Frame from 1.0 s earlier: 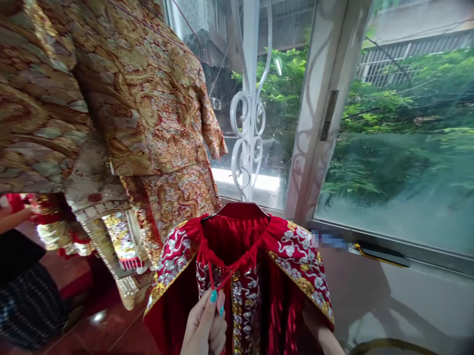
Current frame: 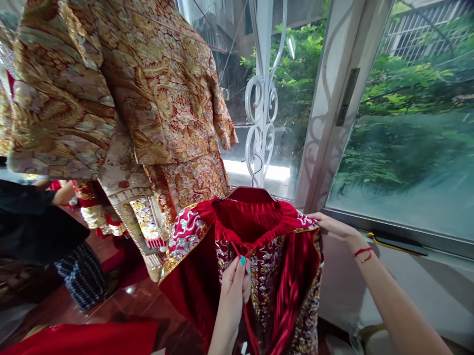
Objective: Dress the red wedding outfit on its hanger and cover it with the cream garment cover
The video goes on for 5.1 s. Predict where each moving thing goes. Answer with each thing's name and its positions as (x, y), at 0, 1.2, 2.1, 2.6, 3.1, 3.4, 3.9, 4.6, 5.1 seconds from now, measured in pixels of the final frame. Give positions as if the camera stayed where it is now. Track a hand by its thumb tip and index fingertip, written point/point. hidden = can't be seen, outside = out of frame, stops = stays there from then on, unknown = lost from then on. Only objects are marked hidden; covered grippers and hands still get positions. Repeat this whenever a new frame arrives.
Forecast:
red embroidered wedding skirt: (256, 271) (258, 266) (252, 270) (259, 277) (261, 279) (261, 278) (253, 268) (266, 267) (255, 265)
left hand: (245, 257)/(247, 272) (248, 248)/(249, 264) (250, 254)/(250, 265) (246, 253)/(242, 272) (251, 251)/(243, 273) (244, 247)/(243, 269) (241, 224)/(251, 219) (244, 230)/(243, 229) (152, 298)/(150, 313)
right hand: (311, 230)/(293, 220) (283, 242)/(275, 245) (261, 250)/(252, 242) (250, 251)/(241, 248) (245, 242)/(234, 238) (246, 242)/(233, 238) (250, 233)/(247, 242) (261, 231)/(256, 233) (256, 237)/(252, 242)

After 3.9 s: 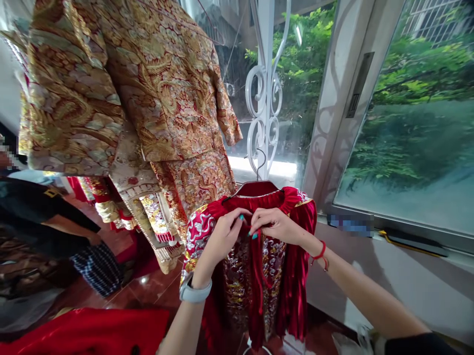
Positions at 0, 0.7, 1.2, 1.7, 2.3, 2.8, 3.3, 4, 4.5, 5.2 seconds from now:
red embroidered wedding skirt: (256, 264) (268, 263) (257, 261) (249, 263) (255, 265) (256, 254) (253, 250) (260, 251) (273, 252) (261, 253)
left hand: (244, 220)/(254, 215) (246, 226)/(245, 225) (156, 290)/(154, 304) unknown
right hand: (253, 229)/(250, 238) (263, 227)/(258, 229) (258, 233)/(255, 238) (258, 240)/(247, 240) (266, 231)/(259, 234) (284, 214)/(278, 215) (276, 214)/(269, 216) (279, 213)/(270, 210) (289, 228)/(276, 220) (273, 217)/(272, 226)

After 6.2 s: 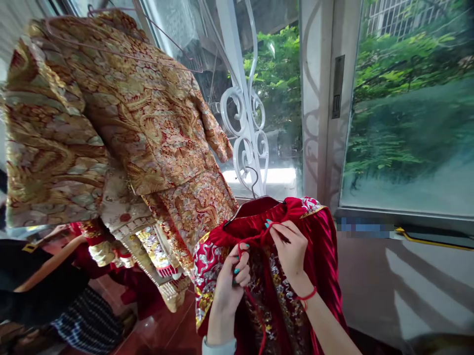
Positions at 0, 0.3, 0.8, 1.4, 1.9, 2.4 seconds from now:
left hand: (245, 255)/(248, 250) (259, 255)/(263, 242) (254, 256)/(264, 249) (255, 250)/(260, 250) (250, 247)/(252, 249) (243, 265)/(244, 273)
right hand: (274, 228)/(268, 230) (256, 250)/(262, 257) (258, 251)/(259, 261) (272, 242)/(263, 247) (276, 240)/(274, 242) (278, 246)/(282, 254)

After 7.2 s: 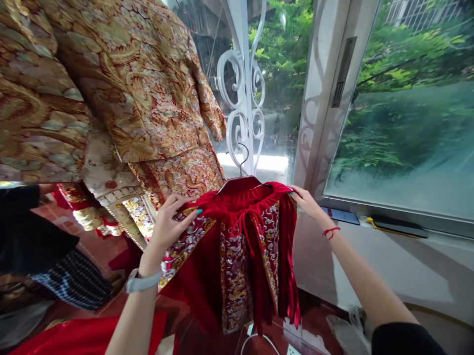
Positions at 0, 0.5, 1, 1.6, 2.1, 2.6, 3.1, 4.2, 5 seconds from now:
red embroidered wedding skirt: (241, 251) (240, 252) (244, 254) (250, 259) (264, 251) (276, 250) (284, 247) (272, 248) (269, 255)
left hand: (196, 210)/(195, 202) (173, 221)/(177, 221) (182, 223)/(185, 214) (197, 203)/(201, 205) (277, 205)/(283, 193) (274, 189)/(282, 185) (275, 187)/(285, 182) (275, 188)/(284, 187) (278, 188)/(284, 189)
right hand: (290, 191)/(282, 189) (291, 205)/(284, 188) (297, 208)/(287, 187) (289, 190)/(286, 193) (307, 208)/(294, 194) (306, 215)/(300, 191) (338, 190)/(317, 177) (333, 195)/(320, 186) (317, 216)/(311, 198)

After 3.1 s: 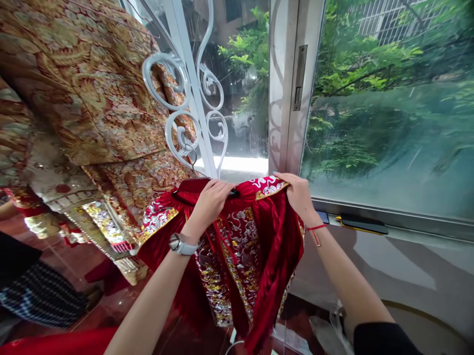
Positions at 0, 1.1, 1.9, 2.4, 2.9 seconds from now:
red embroidered wedding skirt: (233, 251) (224, 252) (218, 260) (208, 262) (211, 268)
left hand: (227, 191)/(239, 186) (228, 191)/(239, 190) (231, 192)/(239, 193) (150, 198)/(152, 198) (149, 212)/(154, 210)
right hand: (291, 192)/(273, 180) (288, 197)/(278, 189) (271, 218)/(266, 200) (244, 192)/(238, 193) (250, 187)/(257, 198)

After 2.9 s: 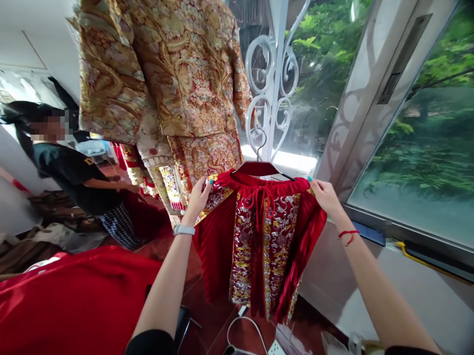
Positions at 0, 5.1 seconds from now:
red embroidered wedding skirt: (256, 242) (267, 231)
right hand: (307, 178)/(311, 191) (304, 195)/(296, 192)

